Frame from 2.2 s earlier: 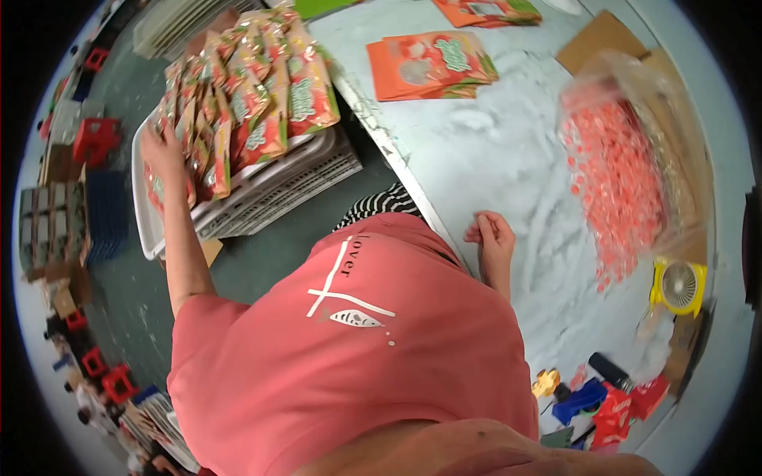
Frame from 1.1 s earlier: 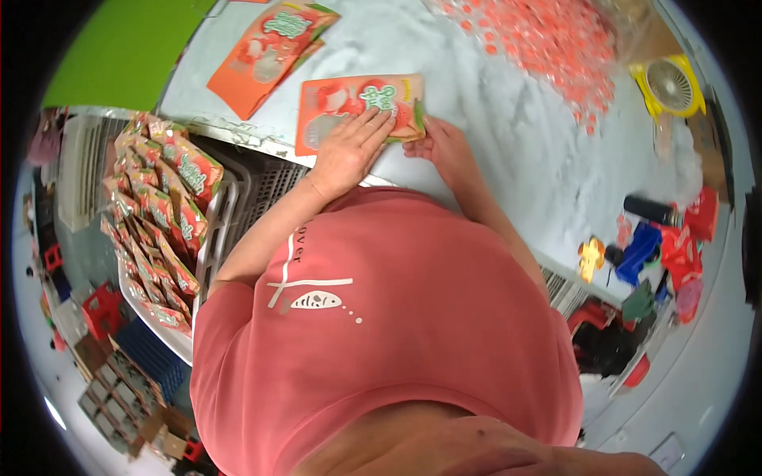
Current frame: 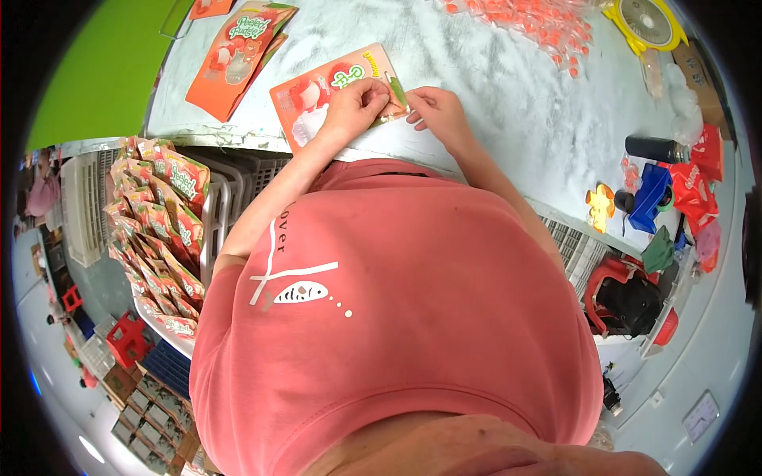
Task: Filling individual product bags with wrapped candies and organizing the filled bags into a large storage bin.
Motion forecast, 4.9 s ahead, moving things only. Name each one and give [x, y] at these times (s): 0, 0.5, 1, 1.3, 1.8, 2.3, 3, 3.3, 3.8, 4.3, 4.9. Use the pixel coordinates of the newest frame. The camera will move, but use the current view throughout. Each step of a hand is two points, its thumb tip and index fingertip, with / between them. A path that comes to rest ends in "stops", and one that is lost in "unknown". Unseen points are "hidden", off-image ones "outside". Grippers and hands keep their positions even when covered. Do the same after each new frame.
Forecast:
orange printed candy pouch: [338, 99] [338, 99] [346, 98] [339, 101] [352, 87] [393, 51] [409, 81] [397, 123] [399, 129] [409, 134] [394, 128]
left hand: [383, 94]/[384, 94] [383, 93]/[380, 97] [386, 96]/[379, 105] [392, 103]/[383, 108] [401, 100]/[394, 102] [415, 108]/[413, 105] [437, 139]/[434, 128] [409, 135]/[420, 91] [411, 156]/[420, 108] [415, 154]/[419, 113] [398, 133]/[399, 114]
right hand: [410, 95]/[404, 100] [394, 103]/[396, 107] [408, 93]/[414, 97] [405, 105]/[406, 98] [405, 99]/[389, 91] [414, 80]/[405, 58] [424, 68]/[407, 60] [400, 142]/[383, 124] [410, 143]/[394, 138] [411, 157]/[400, 134] [456, 89]/[441, 99]

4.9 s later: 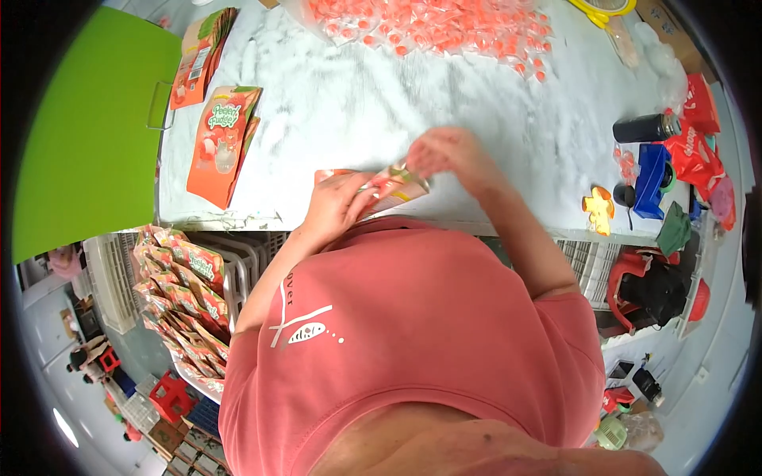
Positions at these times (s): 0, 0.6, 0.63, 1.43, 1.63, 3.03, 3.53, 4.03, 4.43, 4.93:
orange printed candy pouch: [374, 190] [303, 175] [300, 173] [237, 205] [233, 203] [229, 213] [229, 209] stops
left hand: [378, 196]/[376, 176] [282, 177]/[285, 175] [280, 177]/[281, 172] [223, 217]/[218, 210] [220, 223]/[214, 215] stops
right hand: [424, 138]/[413, 150] [378, 91]/[368, 62] [380, 99]/[369, 70] [346, 98]/[335, 77] [328, 87]/[309, 74] [329, 120]/[323, 101] [302, 161]/[295, 155] [317, 104]/[311, 93] [315, 104]/[308, 92] [316, 104]/[312, 86]

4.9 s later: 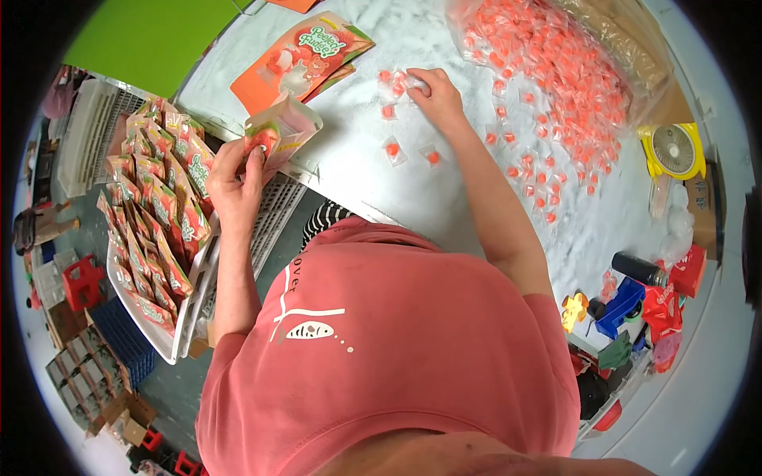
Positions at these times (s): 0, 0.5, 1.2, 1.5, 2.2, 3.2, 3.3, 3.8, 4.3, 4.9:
right hand: [404, 91]/[410, 73] [395, 109]/[410, 68] [398, 111]/[408, 73] [432, 138]/[436, 114] [393, 184]/[390, 156] [391, 186]/[384, 161] [393, 187]/[386, 162] [451, 151]/[457, 130] [482, 148]/[481, 135] [396, 184]/[411, 140]

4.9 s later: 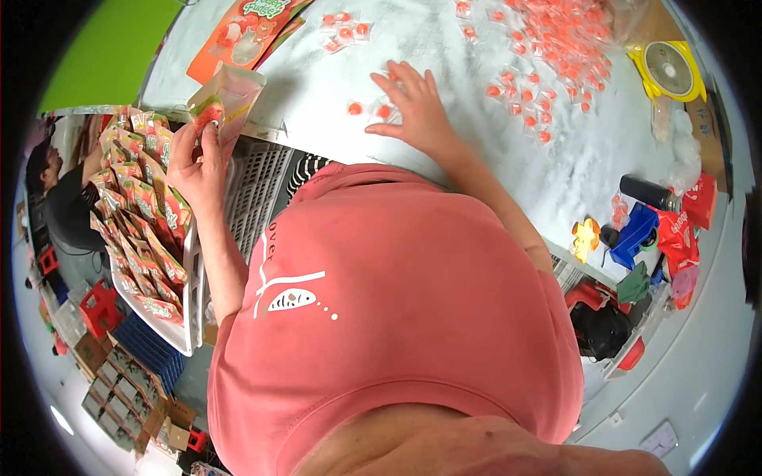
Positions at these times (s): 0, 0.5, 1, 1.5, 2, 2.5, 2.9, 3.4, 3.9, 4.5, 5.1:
orange printed candy pouch: [225, 107] [213, 119] [224, 107] [226, 108] [229, 104] [230, 105] [233, 97] [231, 92] [229, 98] [225, 99] [220, 105]
bunch of four wrapped red candies: [380, 105] [343, 94] stops
left hand: [209, 126]/[205, 116] [199, 134]/[197, 121] [208, 121]/[207, 107] [210, 122]/[209, 108] [211, 117]/[211, 103] [213, 119]/[213, 105] [213, 111]/[213, 97] [214, 107]/[213, 94] [212, 112]/[213, 100] [209, 113]/[207, 100] [203, 120]/[201, 107]
right hand: [371, 124]/[377, 76] [388, 44]/[391, 21] [428, 59]/[429, 40] [504, 28]/[498, 19] [446, 43]/[444, 27] [462, 46]/[460, 29] [457, 42]/[455, 25] [521, 90]/[520, 74] [489, 108]/[486, 91] [509, 136]/[512, 128] [505, 127]/[515, 109]

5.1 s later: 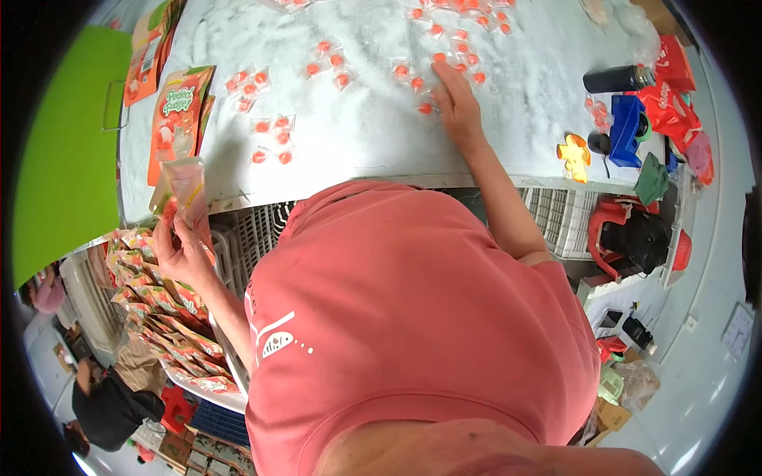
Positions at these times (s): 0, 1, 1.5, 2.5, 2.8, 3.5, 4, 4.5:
orange printed candy pouch: [181, 201] [176, 206] [178, 201] [178, 201] [179, 200] [183, 196] [227, 149] [258, 118]
bunch of eight wrapped red candies: hidden [346, 73] [345, 75] [349, 76] [349, 74] [328, 74] [330, 51] [274, 53]
left hand: [174, 219]/[167, 210] [173, 223]/[164, 215] [174, 217]/[165, 208] [173, 219]/[166, 208] [174, 217]/[166, 209] [178, 215]/[171, 208] [219, 171]/[212, 160] [251, 135]/[241, 123]
right hand: [435, 90]/[434, 68] [385, 39]/[378, 27] [356, 107]/[363, 80] [368, 105]/[374, 76] [363, 109]/[369, 72] [316, 92]/[310, 78] [319, 19]/[309, 43] [257, 13]/[248, 43]

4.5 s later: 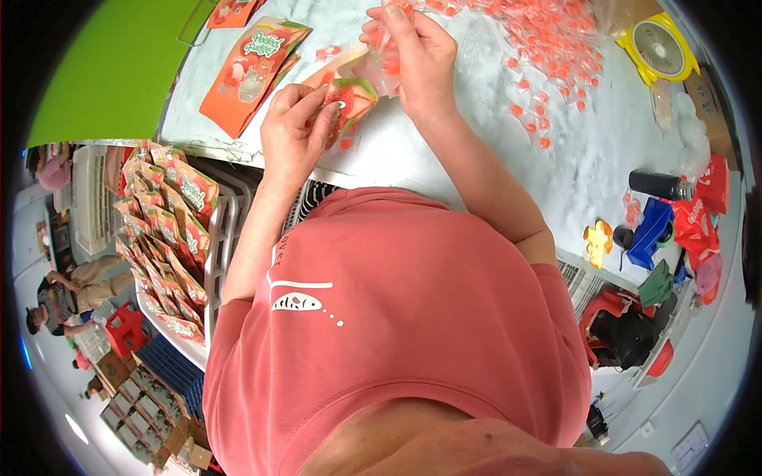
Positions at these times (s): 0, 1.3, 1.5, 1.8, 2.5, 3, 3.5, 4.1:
orange printed candy pouch: [344, 95] [347, 91] [334, 78] [238, 104] [282, 117] [325, 105] [259, 109] [287, 119]
bunch of four wrapped red candies: [346, 142] [346, 142] [346, 142] [319, 122] [356, 79] [316, 55] hidden hidden
bunch of five wrapped red candies: [329, 52] [329, 52] [329, 52] [329, 52] [329, 52] [329, 52] [329, 52] [364, 62]
left hand: [331, 108]/[326, 92] [338, 91]/[331, 75] [312, 88]/[305, 76] [229, 119]/[220, 108] [277, 128]/[269, 117] [317, 111]/[312, 92] [253, 126]/[248, 114] [286, 126]/[276, 116]
right hand: [397, 1]/[374, 24] [370, 24]/[361, 13] [389, 17]/[374, 5] [341, 140]/[330, 109] [365, 41]/[370, 54] [336, 18]/[332, 23] [357, 30]/[357, 14] [356, 57]/[360, 55]

